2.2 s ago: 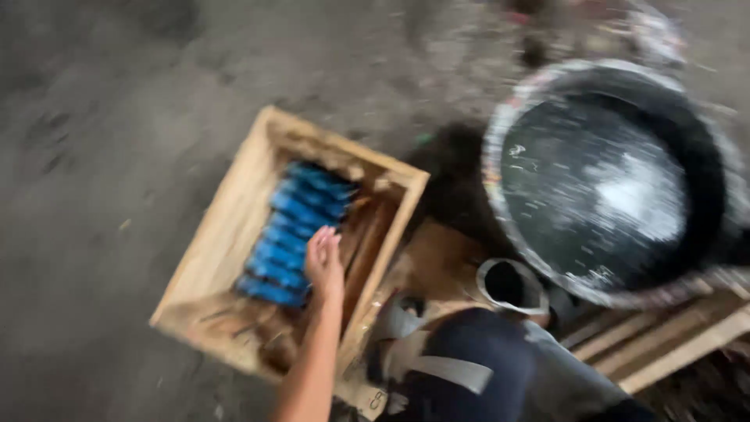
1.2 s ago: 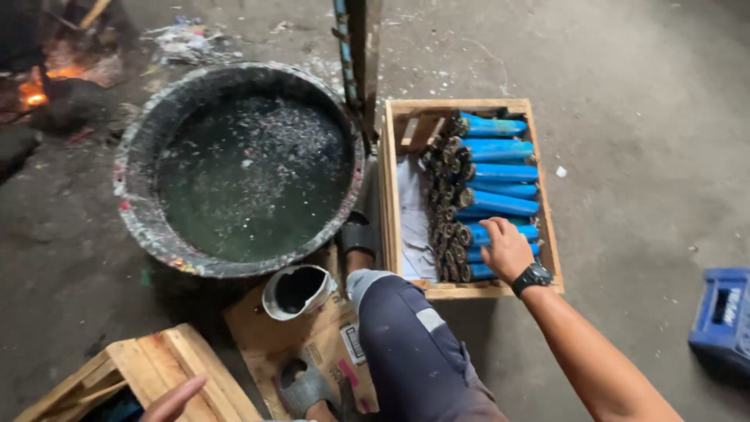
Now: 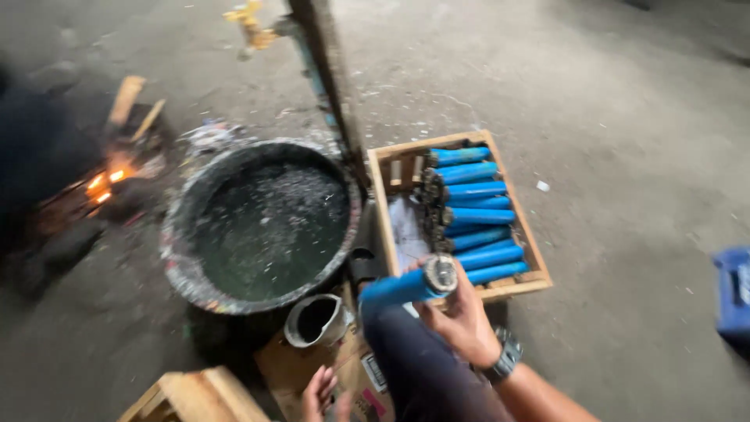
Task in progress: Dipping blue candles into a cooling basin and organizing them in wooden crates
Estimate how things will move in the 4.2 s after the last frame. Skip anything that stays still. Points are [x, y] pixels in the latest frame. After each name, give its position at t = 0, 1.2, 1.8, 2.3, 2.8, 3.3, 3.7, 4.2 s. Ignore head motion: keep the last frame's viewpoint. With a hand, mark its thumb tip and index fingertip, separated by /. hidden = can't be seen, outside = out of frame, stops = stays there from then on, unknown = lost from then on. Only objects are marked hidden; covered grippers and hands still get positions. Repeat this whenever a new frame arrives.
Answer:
blue cylindrical candle mold: [407, 286] [330, 414] outside [352, 418] outside outside [366, 417] outside
left hand: [336, 394]/[320, 368] outside outside outside outside outside outside outside
right hand: [417, 298]/[421, 264] [379, 400]/[362, 359] [374, 400]/[352, 360] [376, 394]/[353, 367] [390, 395]/[367, 373] [396, 393]/[371, 371] [383, 396]/[360, 365] outside/[325, 404]

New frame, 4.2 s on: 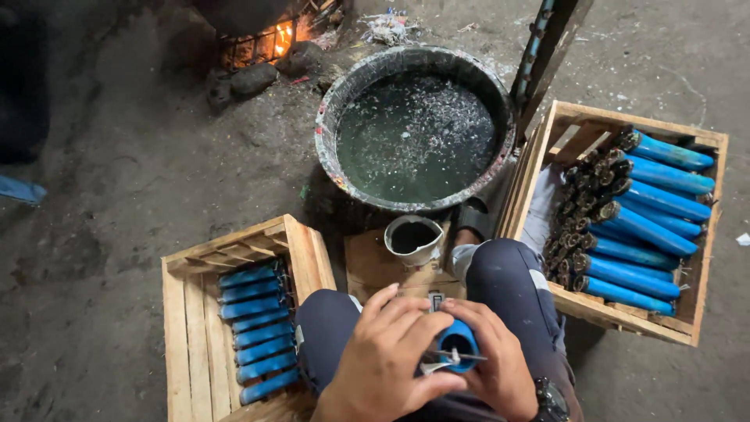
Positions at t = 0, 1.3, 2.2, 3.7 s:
blue cylindrical candle mold: [457, 345] [444, 353] [423, 242] [411, 215]
left hand: [467, 380]/[446, 323] [452, 388]/[436, 326] [416, 259]/[409, 233] [411, 222]/[399, 206]
right hand: [450, 370]/[446, 308] [441, 373]/[432, 321] [524, 339]/[516, 328] [526, 349]/[513, 339]

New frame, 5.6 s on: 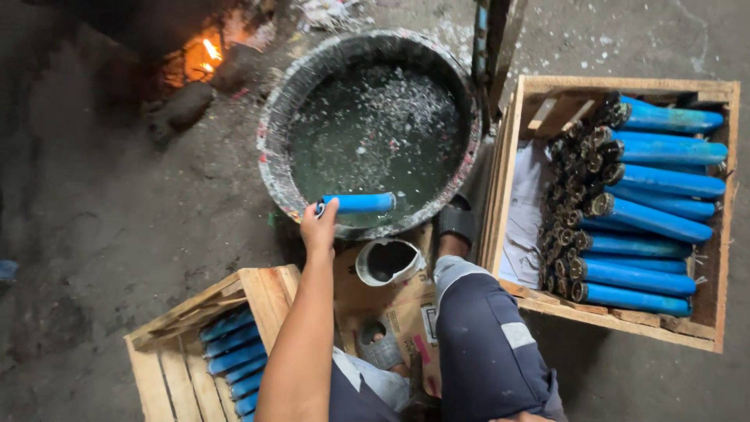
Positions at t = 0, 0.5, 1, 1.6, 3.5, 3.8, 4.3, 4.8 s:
blue cylindrical candle mold: [356, 204] [343, 255] [373, 263] [367, 268] [352, 196] [332, 195] [348, 267] [370, 262]
left hand: [335, 202]/[327, 204] [327, 259]/[312, 248] [379, 267]/[363, 253] [368, 277]/[352, 262] [327, 196]/[322, 201] [290, 207]/[292, 214] [329, 267]/[316, 260] [374, 263]/[358, 253]

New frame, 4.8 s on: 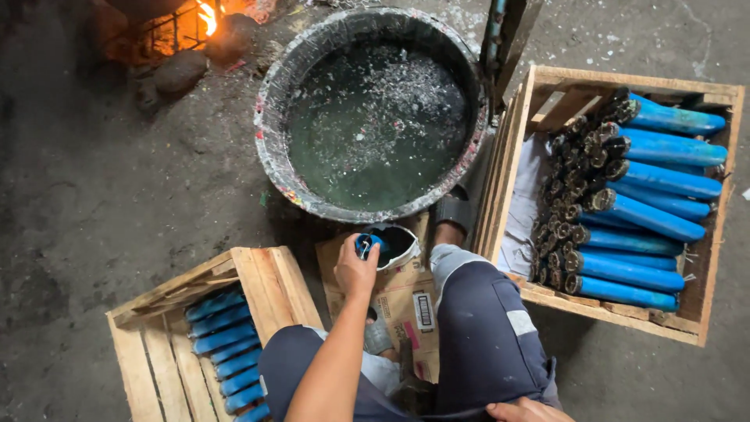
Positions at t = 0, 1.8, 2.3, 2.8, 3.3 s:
blue cylindrical candle mold: [370, 246] [372, 181] [362, 186] [329, 194] [353, 255]
left hand: [375, 247]/[359, 236] [373, 181]/[358, 170] [335, 184]/[328, 187] [297, 208]/[290, 203] [353, 262]/[337, 248]

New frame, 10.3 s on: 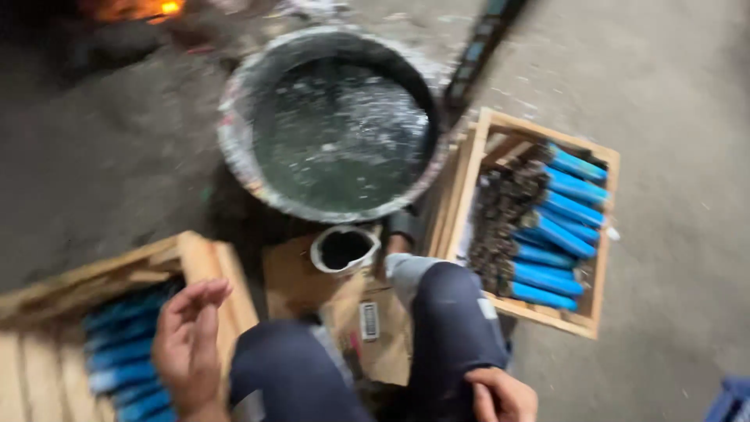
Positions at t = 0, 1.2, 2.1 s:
blue cylindrical candle mold: [562, 234] [573, 241] [361, 271]
left hand: [210, 308]/[205, 289] [285, 312]/[272, 283] [353, 326]/[335, 295]
right hand: [479, 378]/[467, 379] [559, 252]/[563, 229] [374, 246]/[342, 264]

